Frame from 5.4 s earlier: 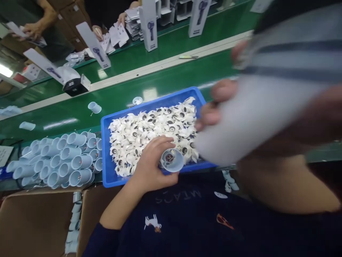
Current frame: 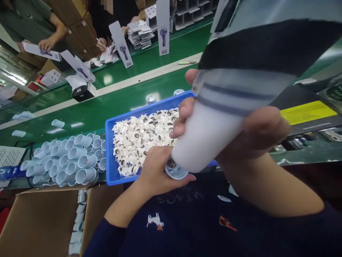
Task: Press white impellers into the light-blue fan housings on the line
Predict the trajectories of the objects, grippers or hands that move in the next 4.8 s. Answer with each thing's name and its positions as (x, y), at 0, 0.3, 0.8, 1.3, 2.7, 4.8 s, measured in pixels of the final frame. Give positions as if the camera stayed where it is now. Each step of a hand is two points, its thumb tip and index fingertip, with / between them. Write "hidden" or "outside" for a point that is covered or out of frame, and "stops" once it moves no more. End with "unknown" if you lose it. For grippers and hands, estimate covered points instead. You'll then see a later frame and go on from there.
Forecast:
white squeeze bottle with black tape: (235, 93) (234, 104) (295, 94) (276, 110) (276, 110) hidden
light-blue fan housing: (176, 169) (179, 171) (161, 156) (132, 153) (153, 156) (152, 101)
left hand: (196, 177)/(180, 156) (195, 176)/(178, 165) (171, 169)/(160, 137) (142, 154)/(131, 138) (161, 160)/(154, 145) (159, 185)/(151, 180)

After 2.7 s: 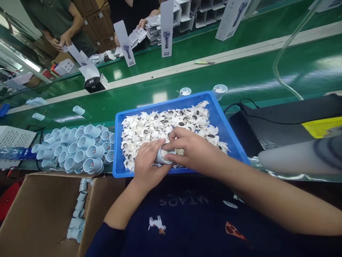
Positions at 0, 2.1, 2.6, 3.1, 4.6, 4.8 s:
white squeeze bottle with black tape: (310, 157) hidden hidden outside (308, 149) (308, 149)
light-blue fan housing: (164, 154) (166, 99) stops
light-blue fan housing: hidden hidden hidden (182, 158) (130, 144) (133, 150)
left hand: (173, 159)/(168, 143) (167, 183)/(158, 178) (97, 153)/(92, 146) (179, 165)/(183, 145) (142, 147)/(131, 131) (146, 154)/(135, 133)

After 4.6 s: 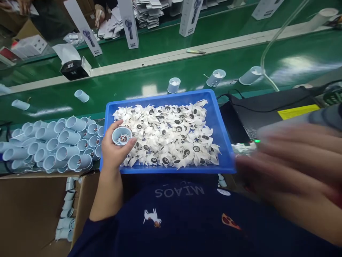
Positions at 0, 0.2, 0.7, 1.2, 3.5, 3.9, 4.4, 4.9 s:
white squeeze bottle with black tape: (318, 120) (318, 120) (318, 120) (318, 120) hidden hidden outside (327, 108)
light-blue fan housing: (122, 136) (124, 144) (128, 145) (151, 146) (179, 85) stops
light-blue fan housing: hidden hidden hidden hidden (179, 153) (194, 167) (190, 161) (132, 137)
white impeller: hidden hidden (167, 110) (163, 142) hidden hidden hidden hidden
left hand: (135, 139)/(121, 123) (140, 145)/(126, 124) (146, 146)/(133, 133) (161, 153)/(154, 131) (190, 168)/(194, 141) (232, 185)/(209, 161) (201, 176)/(197, 136) (145, 139)/(133, 127)
right hand: (193, 134)/(184, 133) (173, 117)/(170, 115) (168, 115)/(165, 113) (164, 147)/(161, 139) unknown

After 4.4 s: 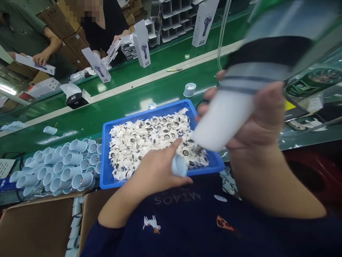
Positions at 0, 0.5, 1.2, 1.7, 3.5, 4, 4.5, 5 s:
white squeeze bottle with black tape: (246, 79) (270, 107) (270, 107) (270, 107) hidden (257, 65) (235, 97) (255, 85)
light-blue fan housing: (179, 166) (127, 150) (127, 150) (157, 156) (137, 109) stops
light-blue fan housing: hidden hidden hidden hidden (85, 129) (181, 156) (183, 165) (169, 157)
left hand: (186, 177)/(178, 142) (137, 150)/(126, 142) (137, 151)/(125, 142) (165, 163)/(157, 143) (96, 138)/(82, 128) (190, 167)/(186, 138) (201, 173)/(187, 158) (177, 173)/(169, 143)
right hand: (279, 90)/(227, 89) (188, 133)/(183, 131) (190, 125)/(187, 126) (175, 142)/(170, 142) unknown

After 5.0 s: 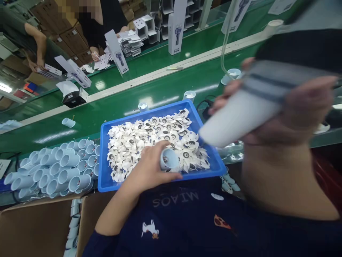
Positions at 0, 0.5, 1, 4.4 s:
white squeeze bottle with black tape: (267, 89) (255, 115) (255, 115) (285, 99)
light-blue fan housing: (169, 161) (125, 147) (119, 149) (141, 109)
left hand: (178, 177)/(169, 146) (136, 151)/(124, 141) (133, 152)/(119, 141) (151, 170)/(140, 147)
right hand: (319, 88)/(249, 72) (185, 143)/(184, 144) (181, 147)/(176, 146) outside/(238, 79)

